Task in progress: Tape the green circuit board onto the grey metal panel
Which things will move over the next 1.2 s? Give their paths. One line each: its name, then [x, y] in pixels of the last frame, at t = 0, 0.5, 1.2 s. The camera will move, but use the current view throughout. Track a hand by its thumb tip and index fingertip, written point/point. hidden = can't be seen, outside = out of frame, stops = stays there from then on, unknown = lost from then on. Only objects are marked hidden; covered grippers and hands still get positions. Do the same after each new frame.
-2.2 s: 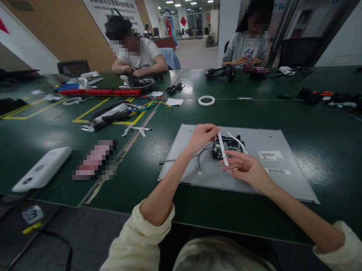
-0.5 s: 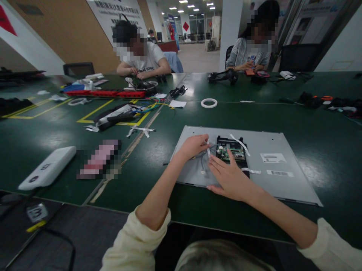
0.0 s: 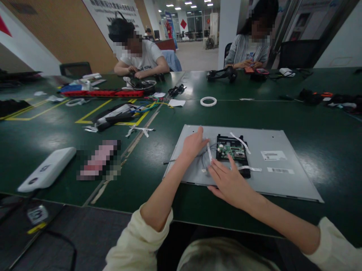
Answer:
grey metal panel: [242, 161] [242, 161] [253, 157]
green circuit board on black bracket: [231, 151] [231, 151] [239, 146]
left hand: [207, 140]/[203, 132] [205, 136]/[201, 130] [201, 134]/[198, 126]
right hand: [209, 187]/[207, 168] [210, 190]/[201, 179] [216, 169]/[209, 154]

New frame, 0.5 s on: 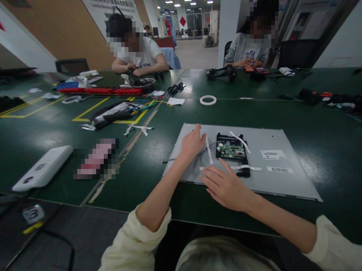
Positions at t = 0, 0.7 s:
grey metal panel: [242, 160] [253, 156]
green circuit board on black bracket: [231, 151] [239, 145]
right hand: [210, 189]/[201, 178] [215, 168]/[209, 153]

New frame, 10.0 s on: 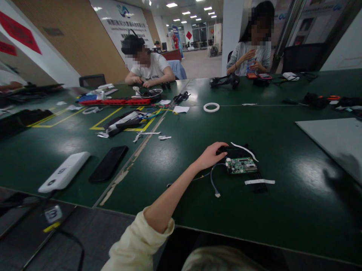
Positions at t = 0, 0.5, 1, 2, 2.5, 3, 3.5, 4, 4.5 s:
grey metal panel: [341, 143] hidden hidden [281, 171] [271, 171] [259, 168] [243, 169] stops
green circuit board on black bracket: [241, 164] [241, 164] [242, 164] [229, 153] [227, 153] [230, 156] [232, 156] stops
long white tape strip: hidden hidden hidden [266, 133] [346, 127] [329, 124] [299, 123] [293, 123] [292, 123]
left hand: [227, 154]/[231, 147] [226, 153]/[231, 146] [227, 152]/[231, 146] [217, 140]/[219, 133] [216, 141]/[217, 135] [218, 143]/[221, 136] [219, 147]/[222, 141] [222, 148]/[227, 141] [223, 146]/[227, 141]

